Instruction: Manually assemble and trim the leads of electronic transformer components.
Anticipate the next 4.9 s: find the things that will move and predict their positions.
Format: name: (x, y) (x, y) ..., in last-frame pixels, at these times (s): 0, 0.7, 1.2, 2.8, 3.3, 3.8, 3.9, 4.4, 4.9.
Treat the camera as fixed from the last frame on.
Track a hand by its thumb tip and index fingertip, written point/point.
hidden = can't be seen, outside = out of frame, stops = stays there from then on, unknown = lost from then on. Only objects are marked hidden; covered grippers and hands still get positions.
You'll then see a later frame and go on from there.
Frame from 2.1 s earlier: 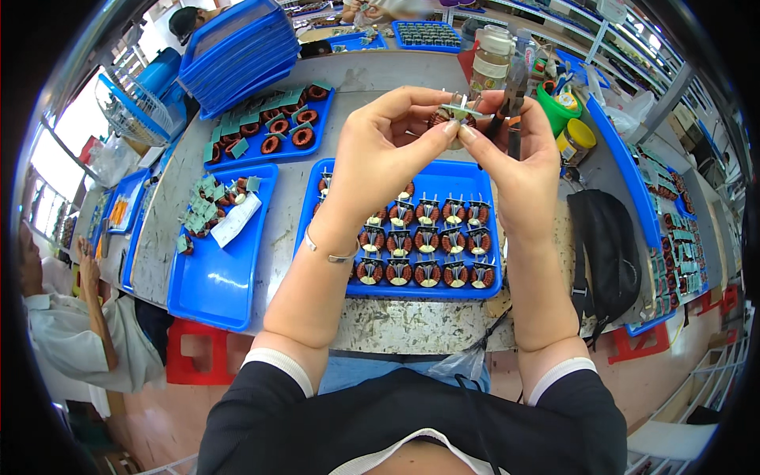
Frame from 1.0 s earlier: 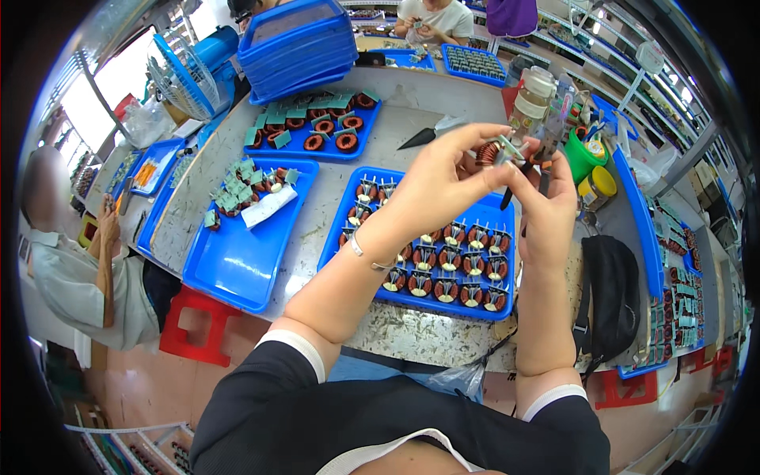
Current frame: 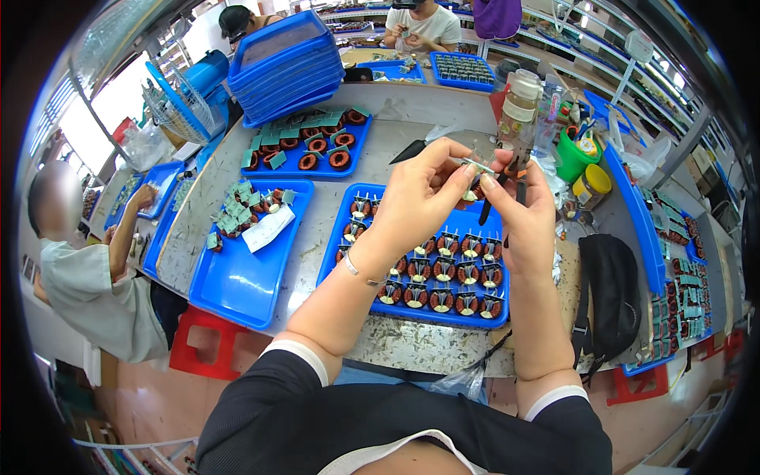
black and orange cutting pliers: (517, 160) (525, 161) (528, 169) (575, 155) (570, 162) (582, 150) (577, 150) (587, 158) (571, 157)
copper coil with green base: (474, 178) (479, 176) (480, 195) (521, 182) (523, 181) (536, 167) (529, 173) (537, 188) (521, 189)
left hand: (474, 172)/(473, 163) (480, 199)/(481, 163) (494, 218)/(485, 177) (347, 275)/(430, 185) unknown
right hand: (490, 181)/(501, 157) (496, 184)/(508, 160) (505, 183)/(514, 158) (555, 176)/(552, 146) (548, 170)/(559, 142) (575, 164)/(565, 141) (572, 168)/(563, 143) (567, 176)/(570, 145) (549, 176)/(555, 147)

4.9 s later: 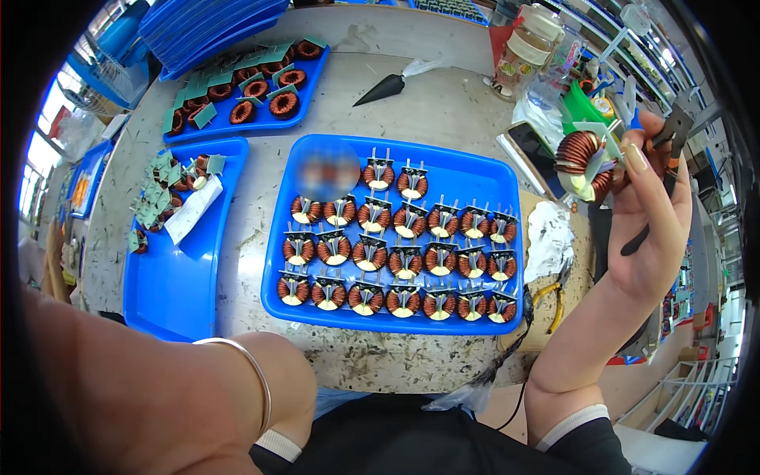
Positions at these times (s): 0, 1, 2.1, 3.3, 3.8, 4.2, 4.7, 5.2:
copper coil with green base: (587, 164) (584, 158) (584, 167) (526, 97) (487, 90) (484, 87) (457, 61) (478, 48)
left hand: outside/(306, 424) outside (517, 120)/(508, 96) (545, 111)/(517, 90) (496, 114)/(468, 80) (497, 113)/(458, 85) (458, 91)/(425, 76) (468, 54)/(413, 13)
right hand: (642, 158)/(640, 115) (646, 156)/(642, 109) (630, 158)/(637, 121) (660, 152)/(644, 118) stops

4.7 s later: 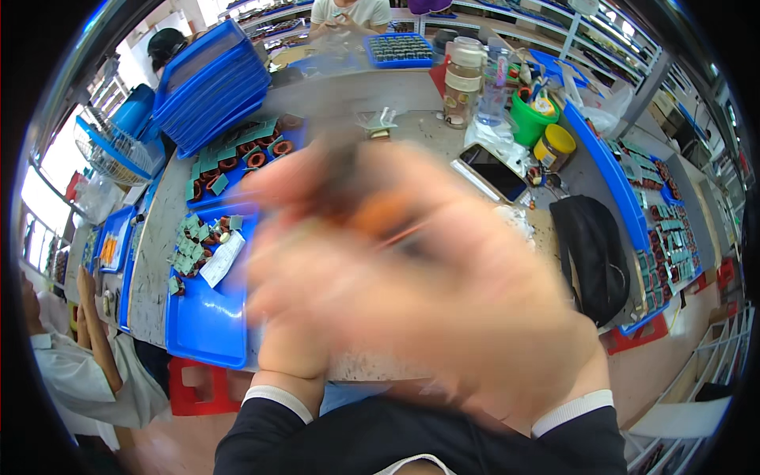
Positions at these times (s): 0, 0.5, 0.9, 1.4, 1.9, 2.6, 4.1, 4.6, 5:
black and orange cutting pliers: (356, 190) (144, 395) (505, 212) (459, 184) (448, 172) (509, 131) (477, 211) (483, 218) (487, 221)
copper coil with green base: (379, 128) (374, 128) (350, 152) (371, 161) (385, 155) (428, 159) (424, 171) (428, 181) (432, 187)
left hand: (380, 150)/(364, 142) (367, 134)/(336, 116) (361, 172)/(324, 124) (383, 180)/(348, 129) (393, 175)/(369, 125) (431, 185)/(401, 136) (445, 200)/(401, 150) (449, 209)/(410, 147) (448, 213)/(421, 157)
right hand: (312, 248)/(285, 182) outside/(186, 472) (467, 241)/(486, 186) (454, 207)/(474, 166) (446, 193)/(466, 160) (478, 154)/(489, 135) (485, 229)/(492, 187) (492, 235)/(495, 193) (499, 243)/(504, 207)

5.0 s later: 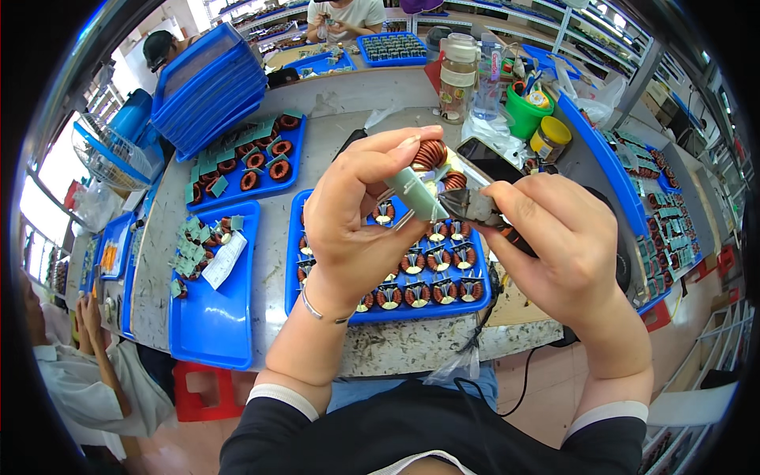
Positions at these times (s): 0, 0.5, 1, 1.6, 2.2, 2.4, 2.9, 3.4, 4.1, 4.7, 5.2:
black and orange cutting pliers: (487, 211) (556, 312) (561, 283) (576, 285) (514, 244) (473, 253) (411, 306) (399, 293) (410, 288) (409, 293) (409, 314)
copper coil with green base: (430, 178) (438, 174) (455, 189) (371, 199) (225, 319) stops
copper coil with green base: (178, 289) (178, 289) (178, 289) (178, 289) (178, 289) (176, 291) (261, 324) (353, 326) (357, 320) (362, 309) (357, 317)
left hand: (447, 205)/(417, 148) (461, 212)/(419, 153) (463, 230)/(451, 145) (384, 232)/(362, 190) (188, 302)/(170, 294) (187, 298)/(173, 286) (230, 336)/(285, 284) (337, 329)/(362, 295) (353, 324)/(368, 291) (344, 318)/(367, 292) (328, 320)/(367, 307)
right hand: (499, 233)/(503, 196) (542, 321)/(537, 301) (577, 277)/(552, 269) (586, 284)/(567, 274) (522, 245)/(504, 235) (482, 259)/(463, 244) (407, 324)/(397, 287) (375, 330)/(378, 290) (379, 330)/(386, 290) (383, 329)/(388, 287) (409, 328)/(411, 294)

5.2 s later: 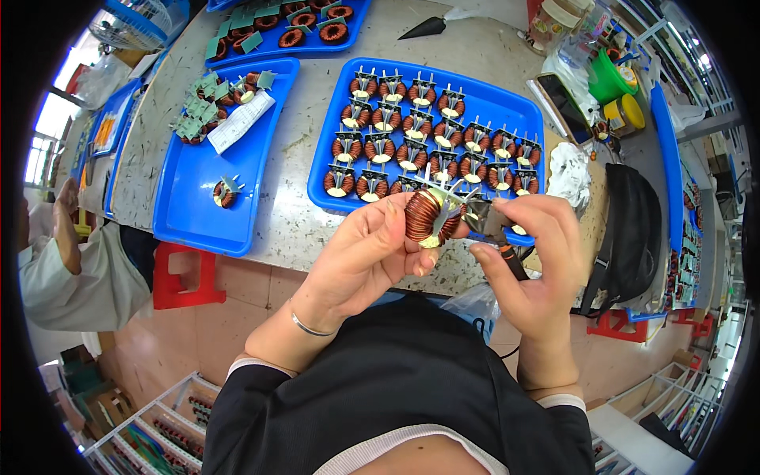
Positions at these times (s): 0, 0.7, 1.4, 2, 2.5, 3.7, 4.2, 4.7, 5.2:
black and orange cutting pliers: (493, 228) (484, 220) (482, 217) (512, 249) (498, 237) (573, 243) (554, 242) (487, 250) (485, 257)
copper coil with green base: (433, 214) (438, 214) (438, 211) (442, 221) (446, 231) (451, 222) (457, 231) (446, 228) (448, 233)
left hand: (392, 209)/(438, 204) (422, 223)/(431, 217) (427, 221)/(441, 212) (409, 223)/(453, 210) (417, 246)/(451, 211) (416, 222)/(461, 207) (444, 261)/(452, 199) (453, 270)/(434, 202) (453, 275)/(442, 201)
right hand: (483, 245)/(507, 205) (492, 236)/(502, 201) (489, 234)/(496, 207) (506, 260)/(524, 226) (503, 251)/(516, 215) (553, 255)/(560, 231) (520, 253)/(536, 222) (481, 266)/(501, 233) (483, 272)/(500, 242)

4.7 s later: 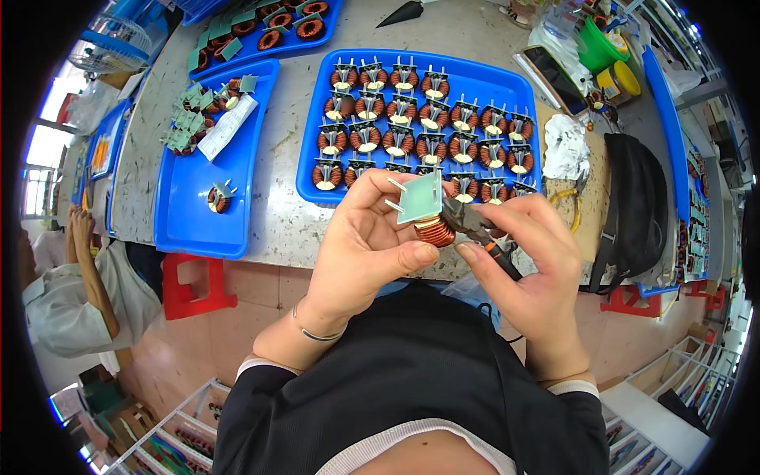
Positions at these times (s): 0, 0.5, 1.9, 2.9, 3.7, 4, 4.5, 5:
black and orange cutting pliers: (477, 232) (476, 239) (620, 210) (553, 160) (601, 195) (611, 193) (569, 180) (527, 165)
copper coil with green base: (427, 211) (425, 216) (423, 190) (450, 196) (360, 161) (192, 218) (202, 219) (202, 219)
copper coil with green base: (179, 140) (179, 140) (179, 140) (179, 140) (179, 140) (179, 140) (185, 144) (224, 183)
left hand: (440, 255)/(415, 186) (440, 261)/(422, 183) (404, 214)/(434, 165) (464, 229)/(428, 170) (363, 191)/(321, 152) (195, 218)/(180, 218) (200, 149)/(188, 152) (216, 202)/(253, 145)
right hand: (472, 249)/(490, 212) (475, 255)/(490, 222) (612, 216)/(620, 207) (509, 192)/(522, 159) (558, 198)/(569, 177) (596, 197)/(595, 182) (552, 183)/(553, 168) (555, 154)/(490, 149)

